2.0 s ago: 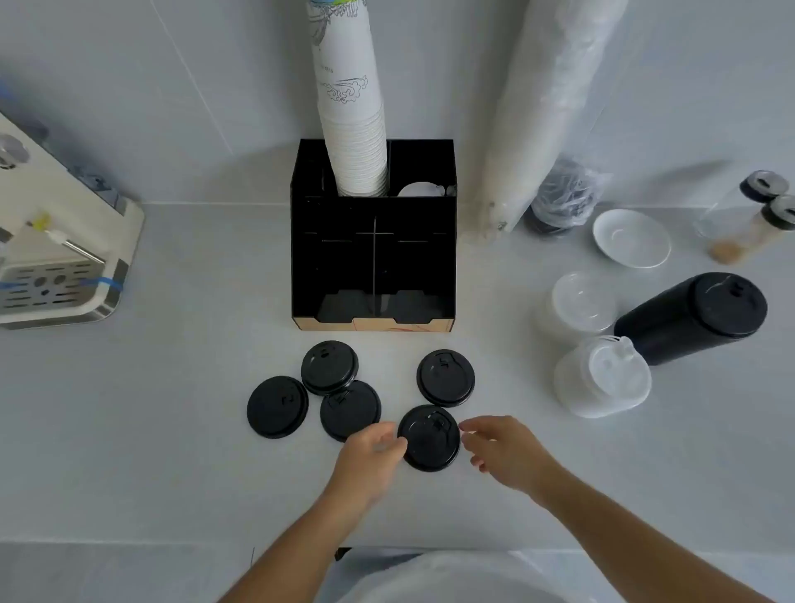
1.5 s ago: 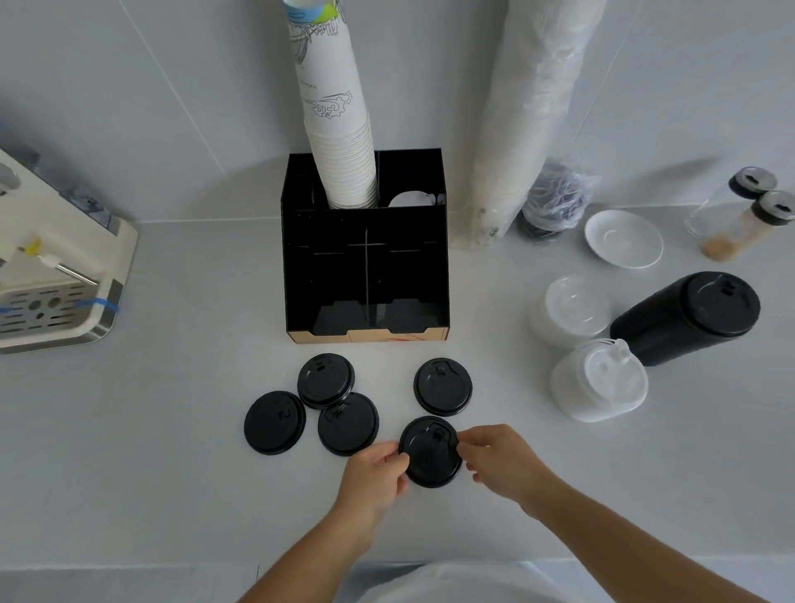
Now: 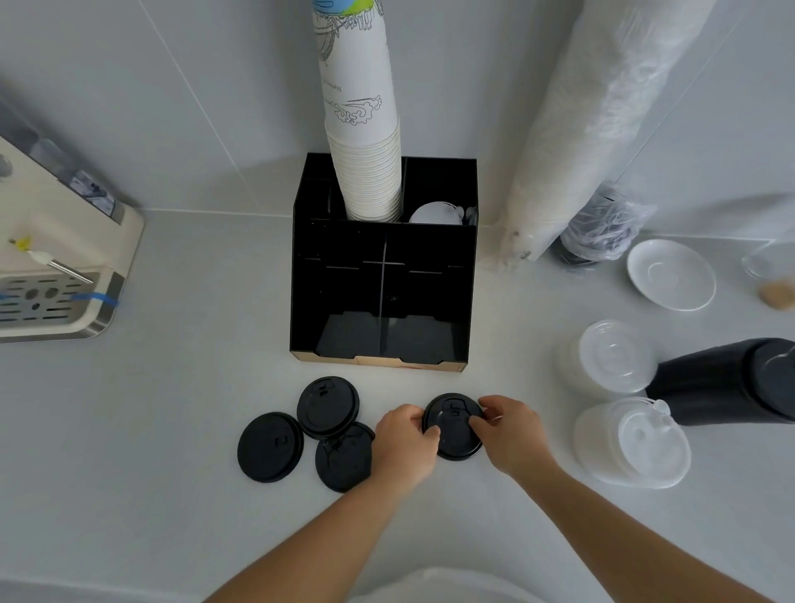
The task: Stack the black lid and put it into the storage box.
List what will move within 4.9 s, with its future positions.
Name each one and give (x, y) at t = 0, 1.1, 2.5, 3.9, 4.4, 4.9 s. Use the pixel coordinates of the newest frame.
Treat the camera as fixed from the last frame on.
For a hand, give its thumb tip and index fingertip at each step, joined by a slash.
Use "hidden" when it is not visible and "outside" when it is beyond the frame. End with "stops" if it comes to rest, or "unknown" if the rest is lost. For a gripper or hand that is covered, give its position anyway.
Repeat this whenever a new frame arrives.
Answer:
black plastic lid: (453, 425) (354, 424) (329, 415) (347, 459) (346, 470) (279, 473)
left hand: (433, 424)/(432, 428) (330, 432)/(324, 420) (304, 421)/(301, 414) (321, 464)/(319, 493) (320, 473)/(329, 486) (254, 459)/(258, 453)
right hand: (476, 418)/(475, 414) (374, 413)/(380, 399) (346, 402)/(351, 389) (360, 431)/(363, 431) (360, 451)/(365, 452) (300, 477)/(308, 457)

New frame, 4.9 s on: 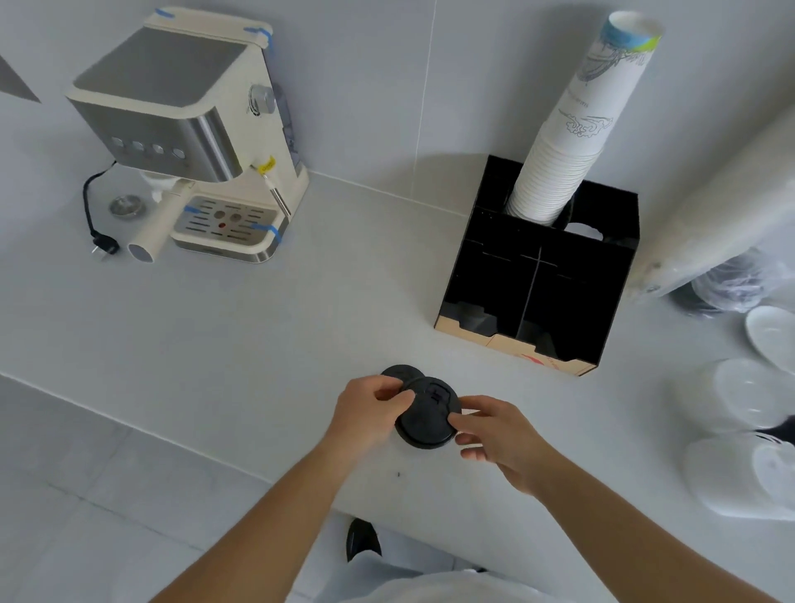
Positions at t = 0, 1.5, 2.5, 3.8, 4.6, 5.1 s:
black plastic lid: (427, 412) (403, 391) (456, 385) (497, 296) (482, 296) (483, 300)
left hand: (411, 393)/(411, 390) (395, 367)/(390, 366) (439, 369)/(442, 361) (476, 293)/(480, 291) (468, 253)/(472, 279) (475, 244)/(474, 284)
right hand: (450, 419)/(449, 408) (422, 399)/(415, 409) (486, 381)/(480, 380) (524, 283)/(517, 280) (498, 259)/(494, 280) (490, 266)/(490, 287)

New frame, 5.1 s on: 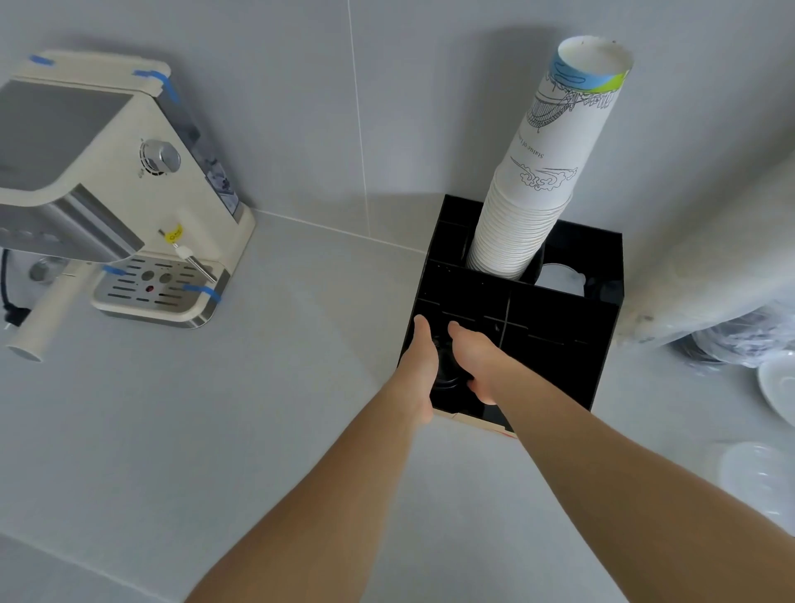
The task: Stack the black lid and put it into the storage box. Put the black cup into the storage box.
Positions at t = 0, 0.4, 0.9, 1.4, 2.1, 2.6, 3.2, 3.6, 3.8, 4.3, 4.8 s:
left hand: (425, 310)/(435, 345) (427, 317)/(436, 344) (408, 318)/(414, 346) (383, 354)/(418, 368) (548, 422)/(569, 438) (747, 487)/(748, 508) outside outside outside outside outside
right hand: (452, 323)/(457, 340) (441, 325)/(446, 343) (464, 330)/(460, 345) (590, 369)/(554, 365) outside outside outside outside outside outside outside

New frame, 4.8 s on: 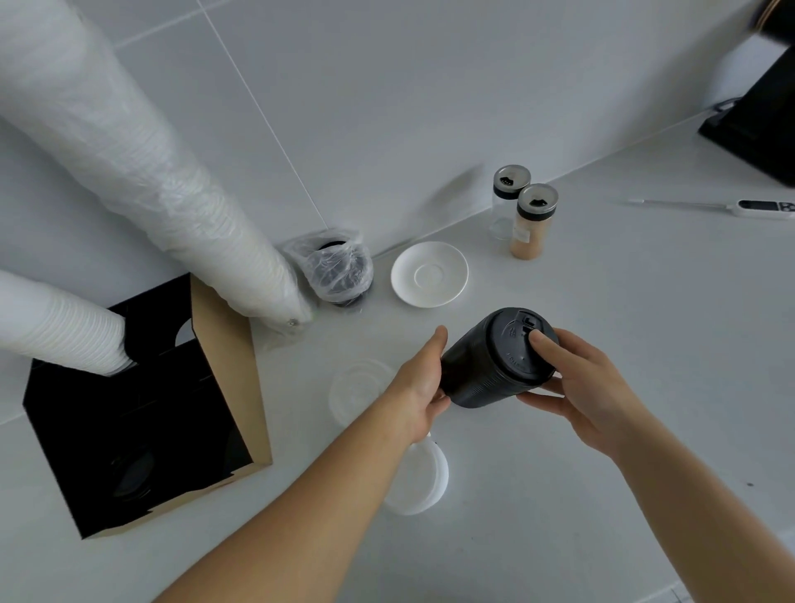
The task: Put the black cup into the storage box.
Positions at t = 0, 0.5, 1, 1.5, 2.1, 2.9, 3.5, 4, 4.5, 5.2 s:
tall black cup-like stack of lids: (498, 358) (477, 350) (372, 371) (214, 439) (118, 481) (95, 450) (102, 448) (101, 453) (97, 459) (81, 461)
left hand: (450, 327)/(459, 354) (413, 348)/(431, 372) (275, 397)/(303, 415) (79, 510)/(160, 493) outside/(75, 541) outside/(66, 503) (17, 490)/(75, 473) (25, 482)/(87, 458) (45, 482)/(74, 455) outside/(67, 467)
right hand: (530, 335)/(516, 332) (501, 341)/(487, 325) (355, 379)/(346, 352) (134, 467)/(142, 444) (19, 506)/(27, 494) (19, 448)/(33, 442) (36, 439)/(59, 432) (25, 448)/(55, 436) (35, 458)/(62, 443) (45, 450)/(70, 437)

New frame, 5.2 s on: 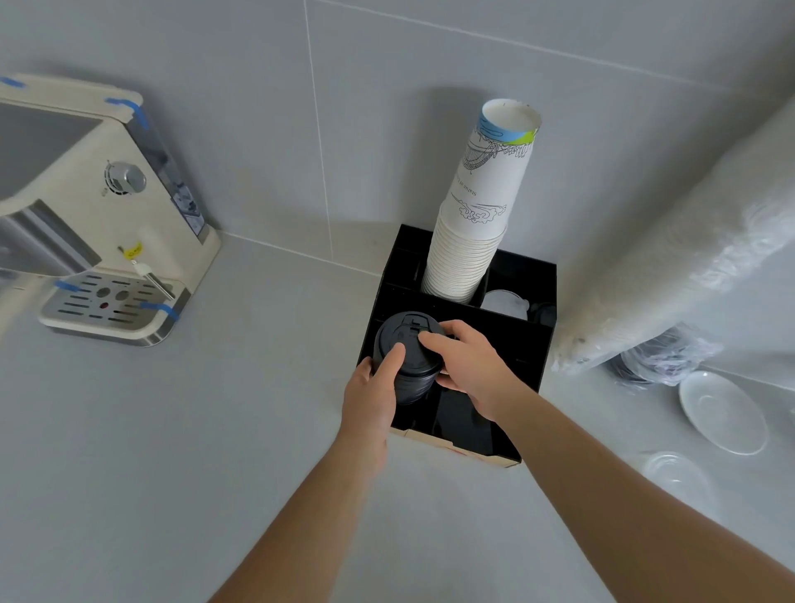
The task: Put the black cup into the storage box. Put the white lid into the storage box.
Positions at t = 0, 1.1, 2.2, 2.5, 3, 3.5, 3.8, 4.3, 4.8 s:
stack of white lids: (643, 577) (643, 577) (643, 577) (643, 570) (644, 580) (656, 586) (651, 587) (597, 551) (554, 489)
left hand: (406, 342)/(387, 348) (407, 433)/(426, 430) (672, 571)/(647, 558) outside/(691, 592) outside/(682, 585) outside/(672, 586) outside/(655, 584) outside/(580, 547) (563, 556)/(537, 493)
right hand: (420, 334)/(422, 332) (633, 427)/(596, 417) outside/(791, 583) outside/(710, 576) outside/(704, 583) outside/(724, 596) outside/(710, 594) outside/(633, 549) (611, 539)/(576, 476)

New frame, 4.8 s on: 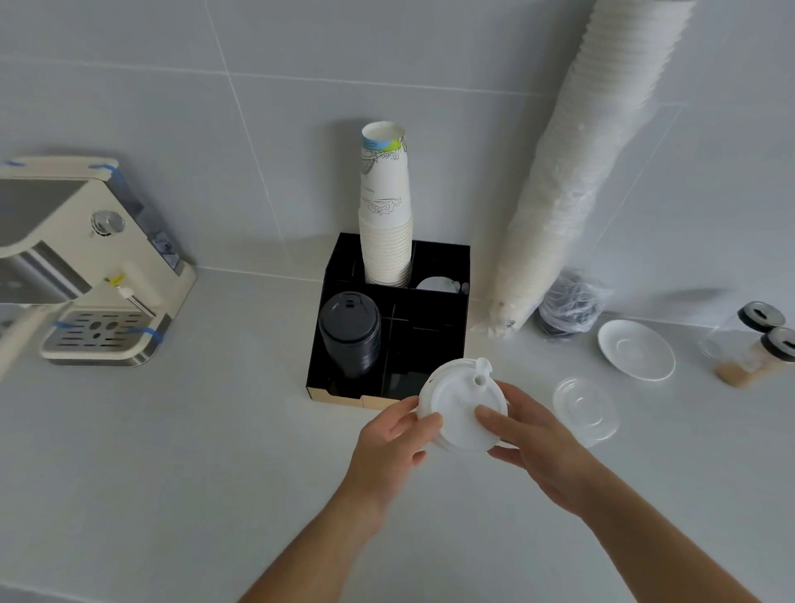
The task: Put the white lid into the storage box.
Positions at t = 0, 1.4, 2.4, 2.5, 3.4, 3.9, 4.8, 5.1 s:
stack of white lids: (463, 404) (445, 252) (441, 264) stops
left hand: (441, 422)/(439, 399) (438, 237)/(427, 258) (432, 263)/(435, 265) (436, 261)/(435, 266) (426, 248)/(434, 258) (431, 306)/(444, 305) (531, 400)/(538, 402) (542, 405)/(538, 408)
right hand: (478, 408)/(467, 382) (459, 241)/(456, 234) (451, 262)/(458, 249) (452, 264)/(458, 250) (465, 245)/(463, 256) (516, 277)/(503, 274) (657, 369)/(639, 363) (664, 386)/(647, 381)

